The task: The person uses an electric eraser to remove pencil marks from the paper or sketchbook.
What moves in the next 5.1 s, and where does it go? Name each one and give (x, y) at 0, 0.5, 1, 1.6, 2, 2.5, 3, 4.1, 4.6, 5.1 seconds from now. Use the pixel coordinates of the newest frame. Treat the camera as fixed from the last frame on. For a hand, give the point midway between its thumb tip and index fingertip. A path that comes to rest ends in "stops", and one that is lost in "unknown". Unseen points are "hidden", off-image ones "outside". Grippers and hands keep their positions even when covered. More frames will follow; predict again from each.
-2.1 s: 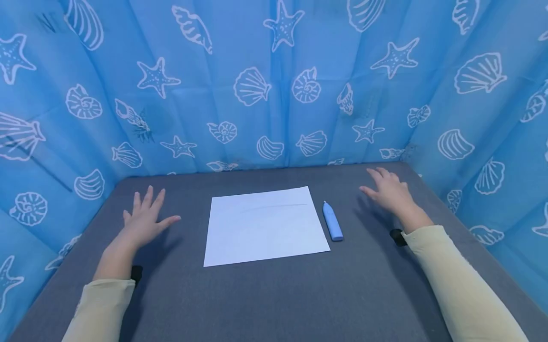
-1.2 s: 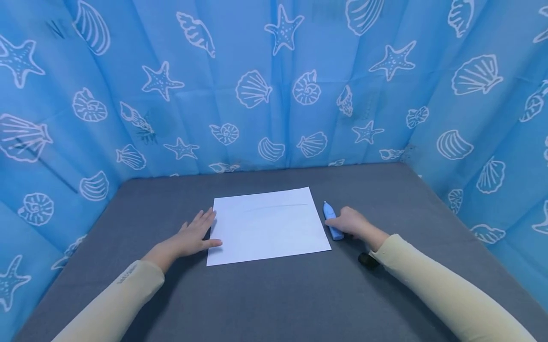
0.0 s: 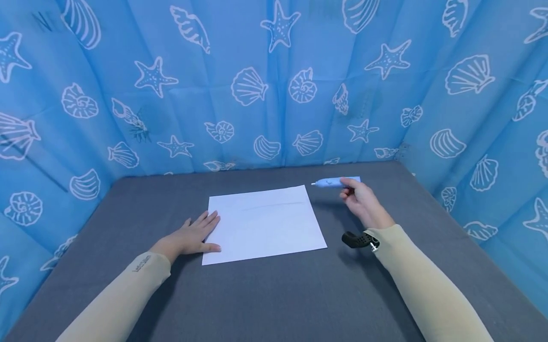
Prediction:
light blue electric eraser: (337, 182) (337, 181) (331, 185) (331, 186) (324, 190) (328, 191) (326, 191) stops
right hand: (350, 179) (352, 178) (344, 179) (333, 181) (324, 184) (320, 193) stops

